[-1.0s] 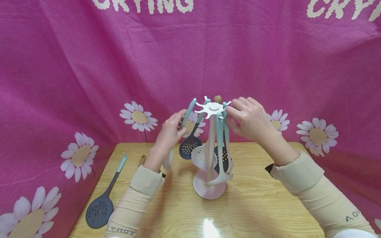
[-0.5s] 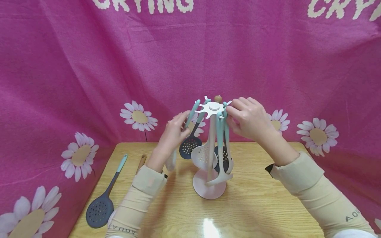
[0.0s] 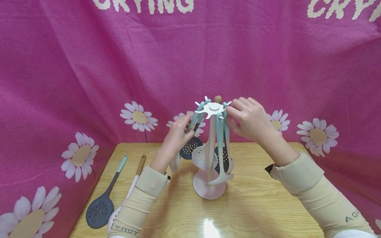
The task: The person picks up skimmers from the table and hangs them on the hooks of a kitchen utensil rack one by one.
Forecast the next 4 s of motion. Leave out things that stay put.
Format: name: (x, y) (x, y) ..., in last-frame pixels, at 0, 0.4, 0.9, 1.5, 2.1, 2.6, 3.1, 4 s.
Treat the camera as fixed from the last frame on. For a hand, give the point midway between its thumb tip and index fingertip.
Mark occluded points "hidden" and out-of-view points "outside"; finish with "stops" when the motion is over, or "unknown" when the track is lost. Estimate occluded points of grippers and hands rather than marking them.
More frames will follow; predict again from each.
white skimmer with wooden handle: (132, 186) (132, 186) (132, 186) (132, 186) (132, 186) (132, 186) (132, 186) (137, 174)
left hand: (196, 122) (197, 122) (197, 122) (196, 122) (182, 124) (163, 134) (147, 156) (144, 173)

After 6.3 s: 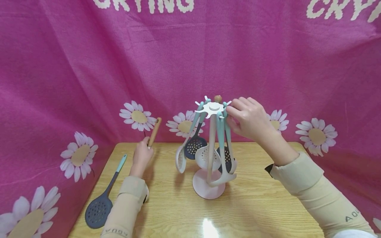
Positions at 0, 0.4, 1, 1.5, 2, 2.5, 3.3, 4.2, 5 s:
white skimmer with wooden handle: (146, 151) (152, 144) (158, 140) (164, 139) (170, 142) (176, 145) (181, 147) (185, 148) (188, 148)
left hand: (156, 141) (161, 132) (168, 128) (174, 129) (181, 133) (185, 136) (190, 137) (194, 139) (195, 139)

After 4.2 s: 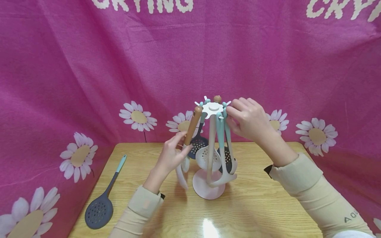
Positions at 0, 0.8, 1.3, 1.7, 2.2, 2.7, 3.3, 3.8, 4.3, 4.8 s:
left hand: (193, 140) (195, 140) (196, 139) (196, 139) (196, 139) (178, 129) (148, 136) (135, 155) (131, 169) (129, 174)

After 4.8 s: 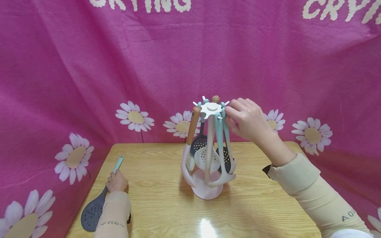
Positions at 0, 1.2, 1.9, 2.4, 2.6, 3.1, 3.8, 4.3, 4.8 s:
dark gray skimmer with teal handle: (105, 192) (108, 192) (115, 191) (121, 179) (125, 173) (132, 162) (143, 151) (152, 151) (162, 154)
left hand: (126, 175) (122, 177) (130, 176) (135, 166) (138, 161) (143, 151) (153, 142) (162, 143) (172, 145)

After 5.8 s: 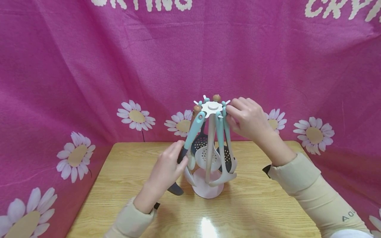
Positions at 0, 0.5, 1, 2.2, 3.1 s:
dark gray skimmer with teal handle: (180, 158) (186, 158) (190, 158) (194, 158) (197, 157)
left hand: (189, 150) (193, 152) (196, 152) (202, 150) (204, 150)

